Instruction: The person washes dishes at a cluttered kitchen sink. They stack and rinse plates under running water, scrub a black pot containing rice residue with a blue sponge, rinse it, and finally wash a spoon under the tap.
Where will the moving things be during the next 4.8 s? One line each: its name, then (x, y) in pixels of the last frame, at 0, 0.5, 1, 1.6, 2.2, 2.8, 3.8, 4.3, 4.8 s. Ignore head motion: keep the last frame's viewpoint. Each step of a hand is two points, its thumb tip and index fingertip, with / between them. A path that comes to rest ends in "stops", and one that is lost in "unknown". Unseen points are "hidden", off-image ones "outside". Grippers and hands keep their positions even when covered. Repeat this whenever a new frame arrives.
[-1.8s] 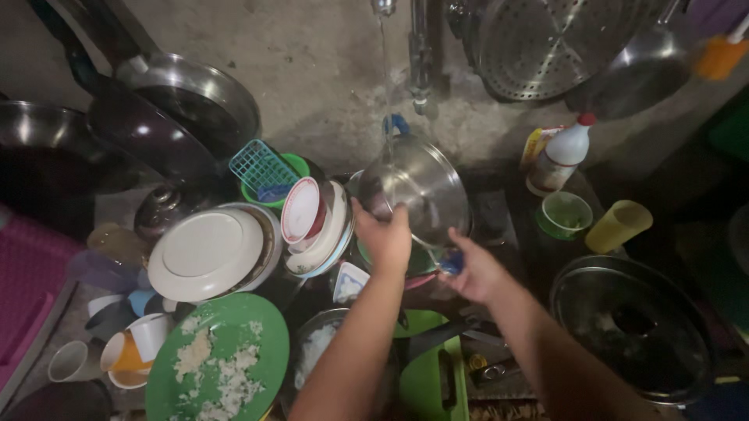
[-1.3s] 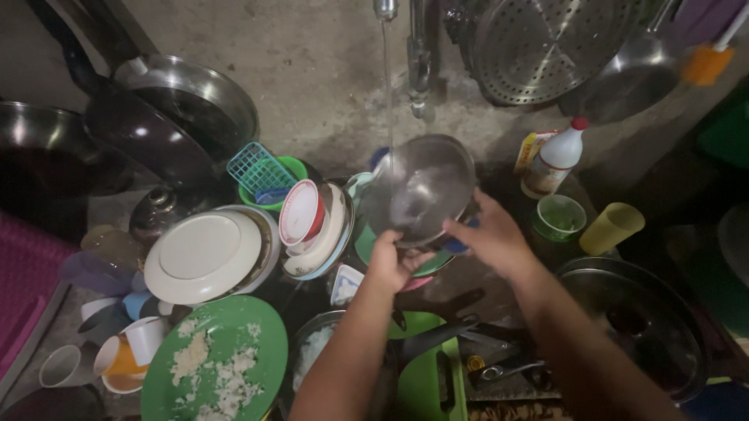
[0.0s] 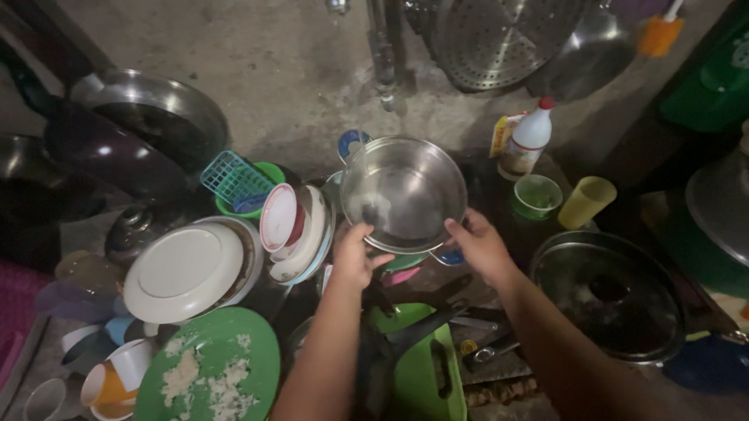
steel pot with blue handles: (404, 194) (393, 208) (408, 187) (411, 192) (426, 181) (420, 168) (559, 213) (613, 266) (602, 278)
large glass lid with black knob: (607, 291) (607, 291) (607, 291) (607, 291) (607, 291) (599, 285) (667, 244) (663, 261) (668, 252)
left hand: (368, 227)/(365, 216) (357, 214)/(357, 218) (380, 219)/(359, 205) (401, 185)/(378, 168) (409, 185)/(365, 176) (411, 192)/(367, 153) (508, 203)/(474, 197) (548, 269)/(540, 277) (554, 263)/(548, 278)
right hand: (447, 223)/(446, 215) (454, 215)/(446, 220) (440, 256)/(447, 224) (432, 235)/(430, 230) (425, 251)/(431, 233) (596, 284)/(603, 277) (716, 234)/(720, 227) (688, 248)/(691, 239) (715, 239)/(698, 248)

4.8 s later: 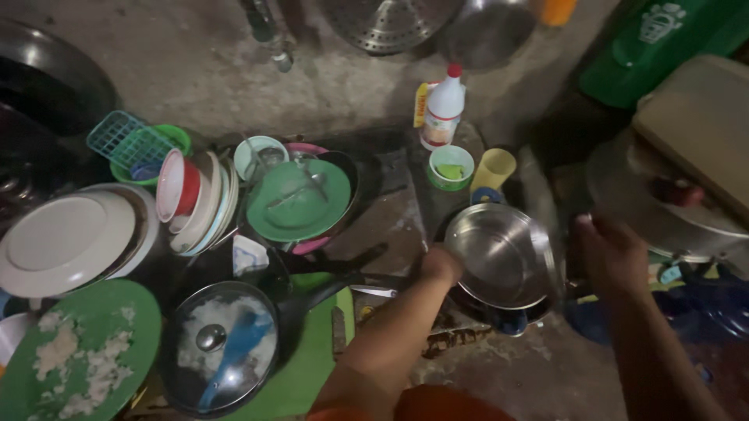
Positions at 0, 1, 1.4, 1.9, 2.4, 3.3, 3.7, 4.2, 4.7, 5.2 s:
steel pot with blue handles: (499, 255) (483, 259) stops
large glass lid with black knob: (545, 232) (453, 231) (400, 230) (381, 247) (384, 257) (364, 258) stops
small glass lid with metal knob: (215, 339) (215, 339) (215, 339) (215, 339) (215, 339) (215, 339) (203, 364) (179, 258) (142, 244) (179, 261)
black saucepan with rice: (222, 347) (222, 347) (222, 347) (222, 347) (222, 347) (214, 374) (235, 369) (259, 311) (280, 194) (283, 194)
left hand: (458, 240)/(454, 253) (397, 262)/(402, 252) (352, 255)/(357, 259) (238, 130)/(243, 127) (259, 119)/(260, 134) (265, 186)/(262, 191) (228, 368)/(227, 332) (172, 283)/(173, 264) (129, 252)/(124, 244) (161, 272)/(153, 262)
right hand: (584, 220)/(573, 228) (478, 237)/(470, 237) (426, 230)/(432, 216) (409, 261)/(419, 246) (410, 268)/(411, 269) (302, 338)/(293, 307) (315, 350)/(316, 326) (353, 314)/(353, 288) (344, 241)/(354, 226) (319, 243)/(330, 231)

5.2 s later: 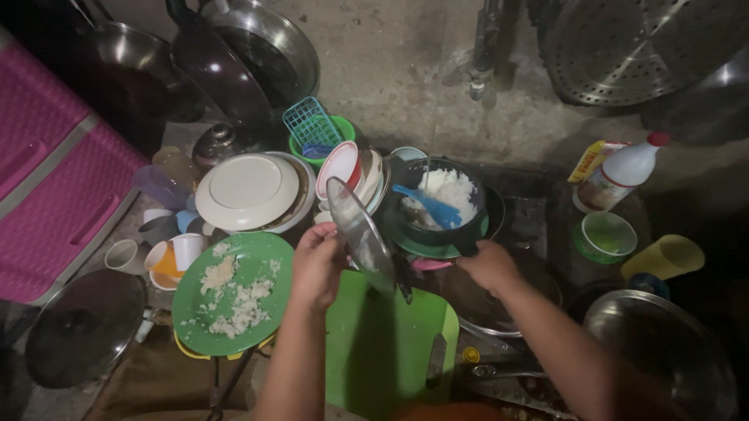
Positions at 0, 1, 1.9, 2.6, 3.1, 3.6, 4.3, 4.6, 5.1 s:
small glass lid with metal knob: (360, 234) (375, 287) (428, 205) (359, 336) stops
green plate with leftover rice: (234, 294) (234, 294) (234, 294) (234, 294) (245, 291) (245, 289) (390, 180) (427, 156) (459, 157)
left hand: (339, 237)/(334, 226) (355, 295)/(349, 280) (369, 262)/(361, 240) (189, 329)/(182, 332) (192, 326)/(180, 329) (201, 336)/(198, 333) (325, 198)/(327, 185) (368, 166)/(377, 159) (396, 181)/(392, 175)
right hand: (460, 261)/(470, 253) (431, 145)/(424, 160) (465, 221)/(462, 213) (403, 360)/(387, 355) (406, 364)/(382, 349) (300, 294)/(302, 288) (444, 196)/(430, 185) (469, 184)/(469, 166) (488, 192)/(485, 173)

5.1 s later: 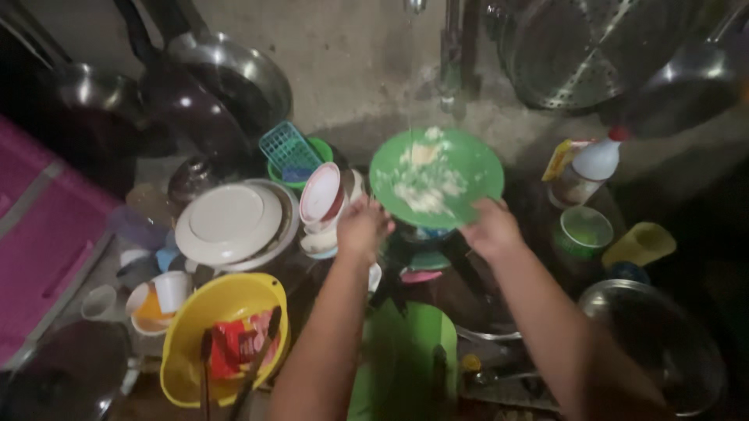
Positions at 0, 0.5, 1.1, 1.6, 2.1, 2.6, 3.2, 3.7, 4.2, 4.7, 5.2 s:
green plate with leftover rice: (437, 178) (423, 190) (429, 200) (419, 223) (354, 253) (283, 276) (291, 305) (299, 309) (294, 311) (274, 303) (268, 307)
blue plastic basket: (290, 152) (290, 152) (290, 152) (290, 152) (290, 152) (290, 152) (290, 152) (290, 172) (285, 169) (289, 137) (340, 172)
left hand: (379, 206)/(374, 200) (367, 284)/(369, 276) (319, 258)/(318, 248) (363, 279)/(363, 271) (306, 291)/(306, 275) (232, 326)/(235, 306) (242, 373)/(235, 357) (243, 372)/(240, 358) (241, 381)/(234, 367) (225, 367)/(224, 345) (228, 354)/(229, 331)
right hand: (468, 208)/(463, 191) (455, 206)/(448, 191) (459, 221)/(454, 205) (452, 246)/(448, 229) (395, 277)/(399, 257) (346, 171)/(347, 166) (295, 194)/(287, 190) (305, 168)/(304, 168) (306, 166)/(303, 163) (314, 146)/(313, 136) (371, 188)/(370, 170)

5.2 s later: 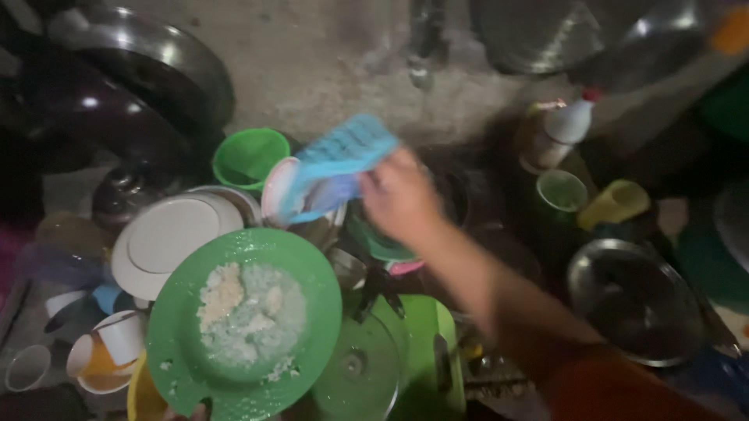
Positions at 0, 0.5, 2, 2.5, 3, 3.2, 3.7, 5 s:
green plate with leftover rice: (245, 324) (259, 312) (280, 297) (296, 286) (304, 294) (307, 298) (326, 303) (235, 295)
blue plastic basket: (336, 167) (573, 169) (657, 138) (620, 136) (594, 165) (584, 166) stops
left hand: (208, 389)/(202, 362) (211, 372)/(208, 344) (245, 350)/(247, 328) (308, 348)/(303, 329) unknown
right hand: (361, 175)/(358, 154) (589, 165)/(586, 160) (658, 164)/(667, 158) (630, 141)/(633, 138) (595, 153)/(595, 156) (589, 158)/(588, 162) (552, 179)/(554, 163) (285, 153)/(296, 152)

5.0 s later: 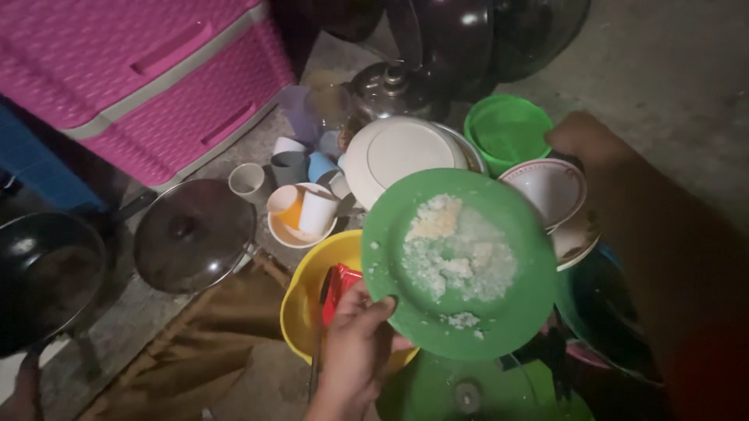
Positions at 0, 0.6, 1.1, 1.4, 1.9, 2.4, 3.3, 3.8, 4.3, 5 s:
green plate with leftover rice: (459, 263) (443, 250) (499, 264) (554, 302) (633, 336) (653, 349) outside outside outside outside
bright green plastic strainer bowl: (509, 132) (528, 117) (621, 119) (738, 191) outside outside outside stops
left hand: (388, 300)/(391, 281) (374, 290)/(374, 274) (423, 302)/(425, 274) (474, 330)/(479, 302) (547, 352)/(553, 326) (572, 369)/(581, 343) (671, 381)/(667, 351) (730, 359)/(718, 332) (736, 235)/(730, 228) outside
right hand: (547, 137)/(556, 143) (570, 119)/(574, 128) (703, 166)/(690, 163) outside outside outside outside outside outside outside

